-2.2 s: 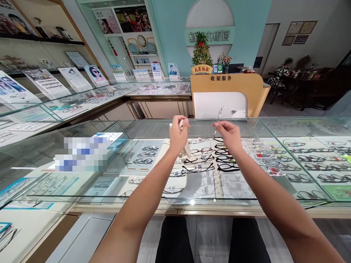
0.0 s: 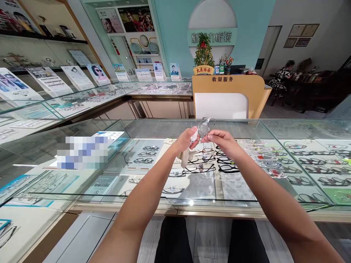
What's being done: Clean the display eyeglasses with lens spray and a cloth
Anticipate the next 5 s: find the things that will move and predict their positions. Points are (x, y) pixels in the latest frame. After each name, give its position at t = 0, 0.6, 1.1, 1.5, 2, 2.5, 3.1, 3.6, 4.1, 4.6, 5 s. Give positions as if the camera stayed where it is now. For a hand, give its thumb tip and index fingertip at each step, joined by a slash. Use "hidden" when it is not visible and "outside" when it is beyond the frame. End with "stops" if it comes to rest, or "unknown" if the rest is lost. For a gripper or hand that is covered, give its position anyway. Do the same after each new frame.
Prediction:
thin metal-frame eyeglasses: (204, 130) (211, 126) (218, 123) (218, 123) (217, 124) (217, 124) (214, 123) (226, 117) (231, 114) (216, 123) (223, 107)
small white spray bottle: (194, 136) (201, 144) (167, 119) (172, 123) (183, 130) stops
beige cleaning cloth: (185, 156) (185, 159) (173, 139) (169, 141) (169, 147) (169, 136) (195, 136) (204, 147) (221, 148) (217, 152) (219, 145)
left hand: (197, 125)/(194, 146) (207, 135)/(194, 151) (170, 117)/(169, 120) (175, 123)/(172, 127) (185, 132)/(182, 131) (162, 121)/(160, 115) (195, 119)/(187, 119) (200, 129)/(198, 128) (213, 131)/(209, 138) (219, 136)/(213, 137) (226, 123)/(222, 127)
right hand: (206, 136)/(205, 140) (212, 129)/(210, 133) (219, 124)/(217, 127) (218, 124)/(217, 127) (217, 125)/(216, 128) (217, 125)/(216, 128) (214, 129)/(211, 131) (221, 121)/(218, 122) (228, 117)/(225, 120) (216, 127)/(213, 130) (223, 111)/(220, 115)

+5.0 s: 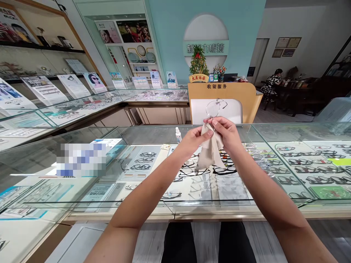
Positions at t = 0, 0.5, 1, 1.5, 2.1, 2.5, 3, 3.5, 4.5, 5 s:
thin metal-frame eyeglasses: (212, 116) (215, 86) (218, 89) (210, 91) (210, 100) (207, 108) stops
beige cleaning cloth: (210, 148) (211, 128) (213, 129) (210, 126) (196, 116) (196, 122) (198, 123) (200, 125) (200, 122) (200, 120)
left hand: (215, 130)/(212, 132) (221, 100)/(217, 99) (215, 98)/(217, 110) (217, 103)/(215, 103) (192, 89)/(196, 105) (195, 89)/(198, 105) (207, 104)/(204, 109) (208, 97)/(202, 106) (201, 90)/(200, 104) (201, 91)/(201, 104)
right hand: (211, 120)/(210, 123) (218, 87)/(210, 96) (221, 86)/(213, 99) (212, 89)/(209, 99) (213, 98)/(214, 106) (206, 105)/(209, 112) (205, 106)/(207, 112) (201, 114)/(211, 123) (198, 113)/(205, 120) (201, 111)/(201, 119)

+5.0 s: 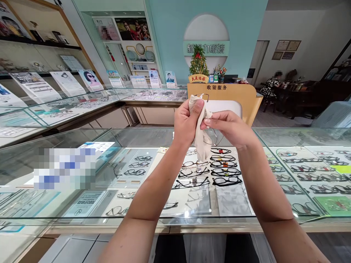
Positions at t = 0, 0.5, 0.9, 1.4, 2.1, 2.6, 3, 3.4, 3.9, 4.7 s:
thin metal-frame eyeglasses: (208, 118) (219, 106) (217, 116) (210, 98) (208, 84) (208, 85) (207, 87) (206, 88) (204, 87) (209, 86)
beige cleaning cloth: (201, 130) (176, 128) (185, 119) (176, 111) (171, 108) (175, 108) (176, 107) (175, 108) (175, 109) (178, 110)
left hand: (204, 97)/(203, 111) (176, 91)/(175, 102) (214, 128)/(204, 90) (204, 106)/(187, 81) (195, 99)/(181, 79) (195, 99)/(184, 83) (196, 99)/(184, 82) (197, 98)/(184, 83) (197, 99)/(181, 80) (200, 103)/(189, 91)
right hand: (203, 121)/(203, 128) (224, 103)/(223, 116) (221, 111)/(220, 125) (231, 101)/(233, 89) (226, 103)/(233, 82) (225, 103)/(232, 83) (223, 103)/(228, 87) (221, 104)/(226, 90) (218, 105)/(222, 94) (226, 97)/(233, 79)

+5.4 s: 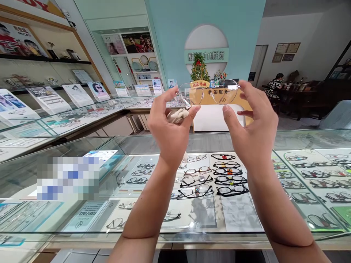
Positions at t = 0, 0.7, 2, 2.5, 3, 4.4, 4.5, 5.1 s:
thin metal-frame eyeglasses: (207, 91) (203, 91) (207, 95) (205, 97) (205, 125) (190, 158) (190, 157) (197, 143)
beige cleaning cloth: (178, 116) (175, 116) (185, 137) (187, 139) (183, 194) (169, 181) (168, 181) (171, 183)
left hand: (196, 108)/(180, 88) (196, 106)/(173, 86) (203, 106)/(179, 91) (196, 102)/(177, 89) (196, 129)/(202, 136) (182, 160)/(184, 160) (182, 159)/(184, 159) (186, 151)/(185, 153)
right hand: (228, 108)/(232, 81) (238, 97)/(231, 84) (238, 94)/(231, 98) (233, 103)/(228, 100) (205, 141)/(204, 138) (204, 163)/(203, 169) (205, 163)/(201, 168) (199, 158)/(199, 161)

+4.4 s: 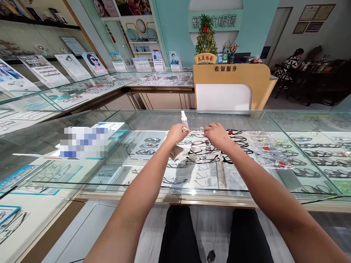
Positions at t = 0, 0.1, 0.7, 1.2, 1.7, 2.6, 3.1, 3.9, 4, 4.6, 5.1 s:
thin metal-frame eyeglasses: (196, 131) (196, 129) (204, 114) (211, 114) (203, 122) (215, 111) (214, 111) (211, 107) (210, 111) (220, 111) (217, 112)
beige cleaning cloth: (175, 150) (175, 150) (178, 150) (180, 152) (179, 152) (180, 152) (183, 153) (182, 153) (182, 153) (181, 152) (181, 143)
left hand: (188, 132)/(189, 133) (188, 131)/(190, 132) (193, 122)/(192, 124) (206, 131)/(200, 133) (204, 131)/(202, 128) (205, 128)/(203, 124) (208, 130)/(206, 124) (205, 125)/(196, 118) (206, 128)/(195, 118) (196, 120)/(178, 109) (191, 117)/(186, 121)
right hand: (210, 135)/(208, 141) (211, 136)/(207, 141) (206, 130)/(205, 134) (210, 117)/(212, 124) (202, 125)/(207, 132) (221, 113)/(228, 106) (215, 122)/(221, 111) (207, 123)/(205, 120) (204, 124)/(202, 122) (213, 117)/(211, 122) (212, 119)/(209, 123)

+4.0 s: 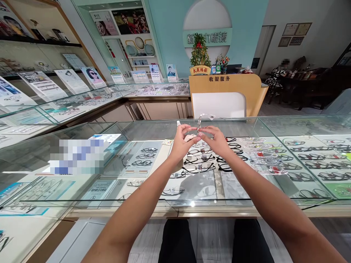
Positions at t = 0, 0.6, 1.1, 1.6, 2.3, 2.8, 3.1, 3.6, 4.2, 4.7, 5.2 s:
thin metal-frame eyeglasses: (204, 121) (213, 120) (210, 122) (213, 119) (210, 121) (204, 127) (203, 127) (198, 131) (192, 134) (198, 130) (206, 125)
small white spray bottle: (179, 125) (179, 125) (179, 129) (174, 124) (174, 124) (172, 133) (176, 133) (173, 136) (179, 137) (184, 142) (161, 125)
beige cleaning cloth: (178, 164) (177, 162) (177, 153) (174, 155) (178, 149) (178, 156) (178, 157) (178, 158) (177, 160) (177, 163) (166, 150)
left hand: (201, 137)/(190, 128) (191, 130)/(174, 119) (186, 127)/(182, 131) (181, 124)/(178, 124) (179, 128)/(178, 124) (164, 113)/(174, 138) (171, 113)/(179, 137) (170, 115)/(176, 139) (182, 124)/(183, 143) (193, 134)/(187, 148) (168, 123)/(164, 126)
right hand: (199, 133)/(196, 131) (207, 127)/(205, 132) (206, 128)/(204, 132) (208, 126)/(206, 130) (206, 127)/(204, 131) (200, 130)/(200, 135) (199, 132)/(199, 136) (195, 136)/(195, 140) (194, 138)/(192, 142) (200, 131)/(198, 134) (207, 126)/(206, 127)

